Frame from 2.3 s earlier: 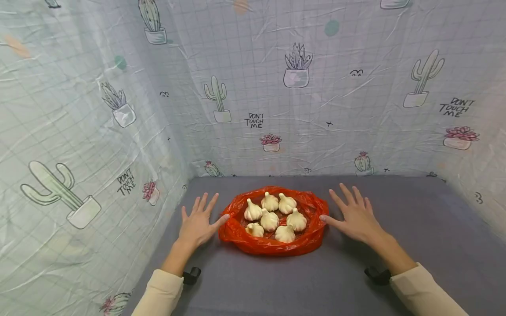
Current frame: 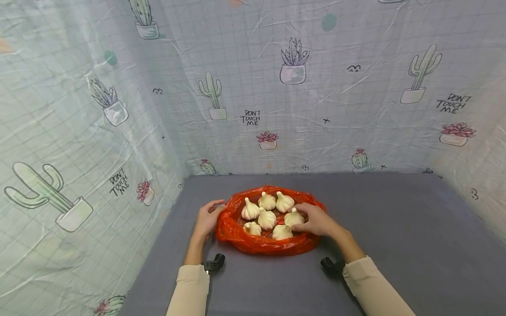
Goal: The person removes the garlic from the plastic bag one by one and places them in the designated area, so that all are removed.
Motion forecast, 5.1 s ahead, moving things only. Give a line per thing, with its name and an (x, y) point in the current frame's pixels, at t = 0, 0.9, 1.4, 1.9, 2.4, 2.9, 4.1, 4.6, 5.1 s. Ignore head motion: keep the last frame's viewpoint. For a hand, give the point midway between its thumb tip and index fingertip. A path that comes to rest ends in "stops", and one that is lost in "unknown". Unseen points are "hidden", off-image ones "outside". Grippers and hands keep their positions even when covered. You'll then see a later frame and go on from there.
white garlic bulb: (293, 220) (307, 203) (322, 195) (336, 193) (340, 197) stops
right hand: (290, 222) (303, 202) (317, 194) (331, 191) (336, 195) (335, 198) (336, 197) (342, 189) (325, 187)

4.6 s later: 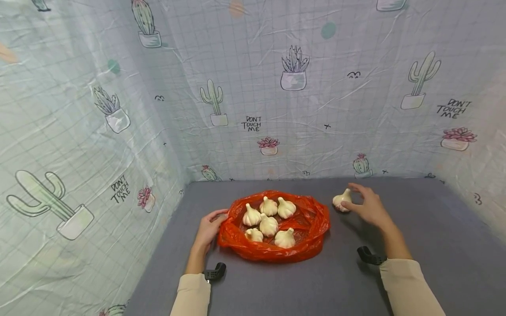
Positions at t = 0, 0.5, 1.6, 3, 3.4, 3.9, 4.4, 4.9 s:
white garlic bulb: (285, 239) (285, 239) (285, 239) (287, 231) (294, 223) (304, 213) (319, 203) (341, 193)
right hand: (344, 194) (327, 192) (283, 237) (283, 229) (290, 220) (301, 211) (317, 200) (341, 190)

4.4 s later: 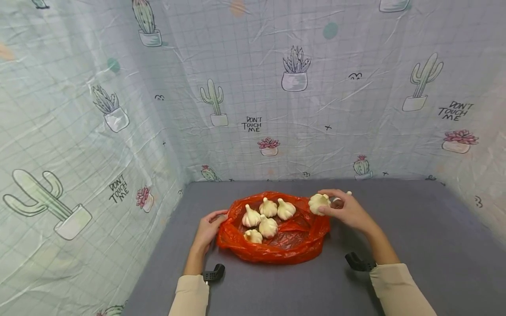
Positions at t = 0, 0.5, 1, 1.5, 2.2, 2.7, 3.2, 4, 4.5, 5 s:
white garlic bulb: (319, 205) (342, 195) (357, 191) (367, 193) (365, 205) stops
right hand: (317, 202) (342, 191) (357, 187) (368, 188) (365, 201) (364, 203) (365, 203) (369, 191) (340, 189) (295, 211)

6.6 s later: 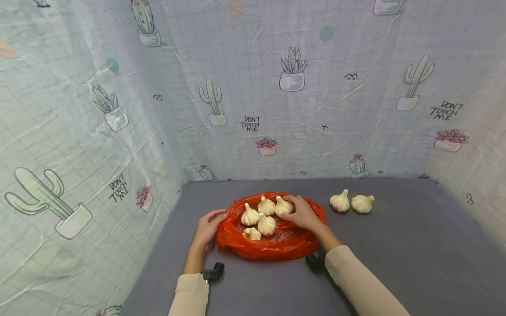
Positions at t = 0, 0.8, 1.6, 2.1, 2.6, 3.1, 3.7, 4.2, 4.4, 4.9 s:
white garlic bulb: (283, 207) (283, 208) (285, 207) (295, 212) (307, 214) (317, 208) (332, 199) (352, 191) (360, 188) (379, 187)
right hand: (280, 208) (280, 209) (283, 207) (292, 212) (305, 214) (316, 208) (332, 198) (352, 189) (361, 186) (380, 183)

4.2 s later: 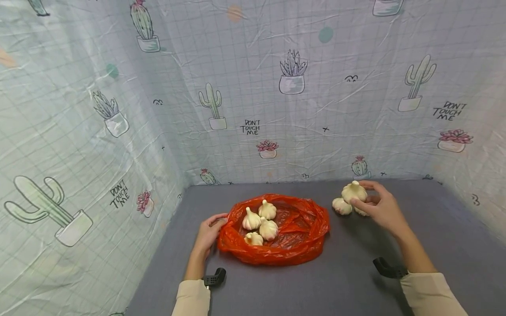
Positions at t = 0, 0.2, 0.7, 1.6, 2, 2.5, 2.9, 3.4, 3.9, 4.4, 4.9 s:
white garlic bulb: (354, 194) (363, 191) (382, 189) (392, 199) (391, 206) (389, 208) stops
right hand: (354, 191) (364, 188) (383, 186) (394, 198) (392, 205) (390, 206) (389, 207) (390, 207) (391, 205) (389, 195) (359, 190)

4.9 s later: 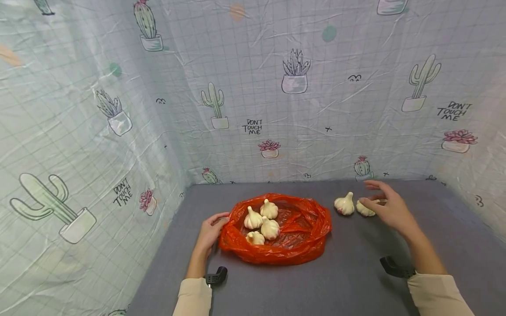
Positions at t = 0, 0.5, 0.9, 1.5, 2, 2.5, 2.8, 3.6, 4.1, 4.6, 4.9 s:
white garlic bulb: (270, 229) (270, 229) (270, 229) (270, 229) (270, 229) (269, 228) (270, 228) (282, 223) (293, 223) (305, 223) (314, 221)
right hand: (362, 190) (311, 213) (290, 225) (275, 222) (268, 224) (266, 229) (266, 229) (278, 223) (290, 223) (304, 223) (312, 221)

